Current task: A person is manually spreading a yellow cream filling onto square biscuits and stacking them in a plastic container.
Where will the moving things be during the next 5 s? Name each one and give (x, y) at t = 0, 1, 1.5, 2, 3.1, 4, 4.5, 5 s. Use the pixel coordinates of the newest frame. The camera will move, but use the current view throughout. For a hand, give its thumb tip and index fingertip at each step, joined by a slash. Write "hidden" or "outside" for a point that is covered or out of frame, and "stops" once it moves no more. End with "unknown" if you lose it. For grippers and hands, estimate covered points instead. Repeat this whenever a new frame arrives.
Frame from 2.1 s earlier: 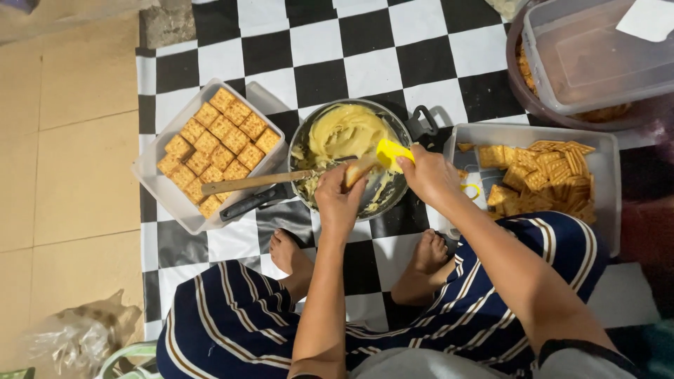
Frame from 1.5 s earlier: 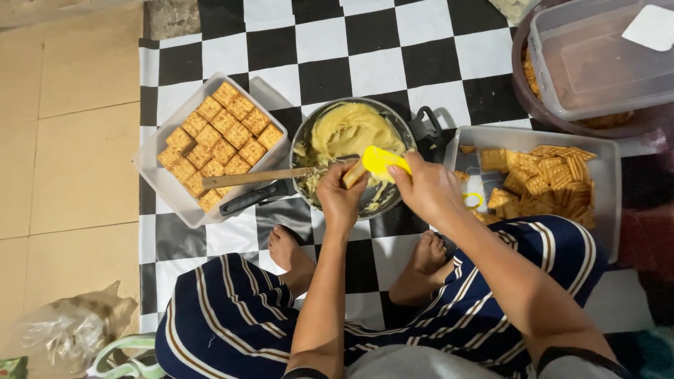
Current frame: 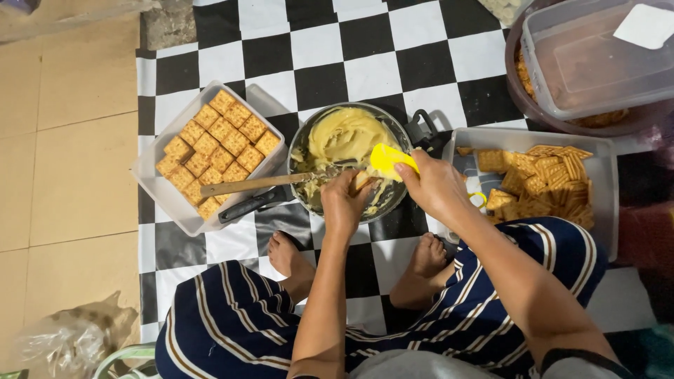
yellow spatula: (393, 161) (393, 166) (386, 165) (384, 171) (388, 173) (402, 164) (388, 164) (381, 169)
right hand: (397, 168)/(408, 166) (399, 172)/(410, 170) (392, 169)/(403, 168) (391, 173)/(400, 177) (395, 175)/(404, 179) (405, 169)/(418, 168) (389, 170)/(404, 167) (389, 175)/(401, 173)

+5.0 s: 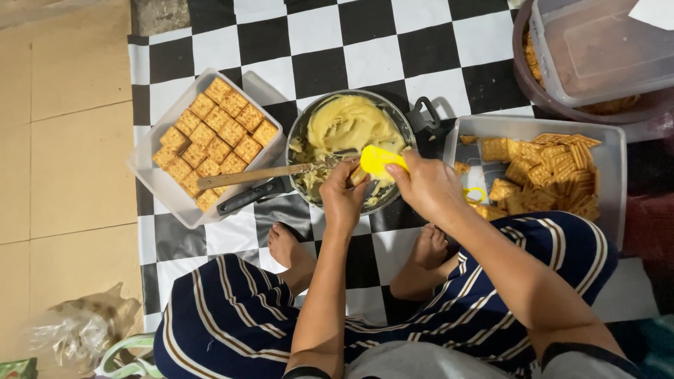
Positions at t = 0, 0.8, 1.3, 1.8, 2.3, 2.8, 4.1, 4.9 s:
yellow spatula: (383, 161) (396, 153) (392, 158) (399, 157) (387, 158) (380, 166) (405, 183) (417, 187)
cream-filled biscuit sandwich: (358, 175) (359, 171) (363, 171) (366, 172) (355, 171) (355, 175) (340, 167) (341, 165)
left hand: (373, 175)/(362, 159) (376, 176)/(355, 161) (377, 174)/(364, 159) (376, 174)/(363, 161) (365, 175)/(353, 157) (369, 179)/(360, 161) (353, 169)/(338, 158) (356, 165)/(329, 149)
right hand: (392, 167)/(404, 165) (397, 158)/(412, 160) (399, 164)/(411, 165) (404, 162)/(415, 160) (395, 163)/(408, 157) (387, 170)/(400, 169) (419, 198)/(418, 195) (425, 189)/(430, 196)

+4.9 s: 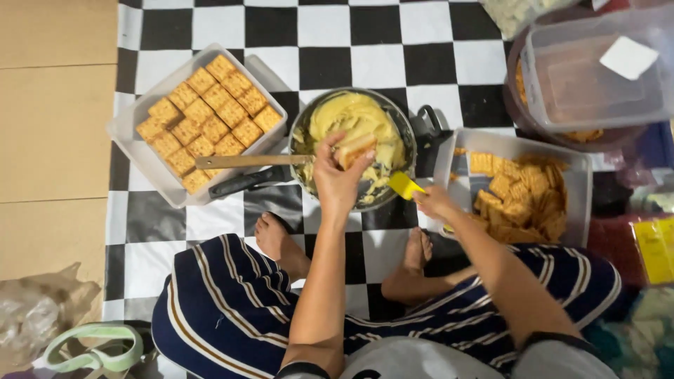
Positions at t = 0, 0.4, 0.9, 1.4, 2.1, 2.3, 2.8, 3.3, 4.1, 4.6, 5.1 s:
yellow spatula: (406, 187) (432, 143) (429, 141) (400, 156) (394, 161) (406, 152) (405, 148) (404, 149) (399, 154) (410, 148) (425, 140)
cream-filled biscuit sandwich: (356, 151) (369, 152) (367, 153) (364, 163) (365, 165) (373, 161) (330, 159) (352, 159) (361, 162) (369, 160) hidden
left hand: (373, 151)/(345, 133) (379, 153)/(368, 140) (375, 158)/(362, 145) (378, 170)/(365, 155) (376, 168)/(371, 151) (377, 169)/(372, 151) (318, 156)/(329, 146) (370, 163)/(357, 145) (376, 164)/(366, 148) (383, 165)/(366, 146) (211, 101)/(203, 104)
right hand: (414, 190)/(418, 197) (437, 157)/(444, 160) (430, 150)/(445, 148) (408, 161)/(419, 163) (403, 166)/(417, 168) (414, 159)/(426, 159) (414, 152)/(419, 166) (409, 151)/(423, 165) (406, 158)/(417, 167) (420, 155)/(427, 151) (446, 164)/(444, 148)

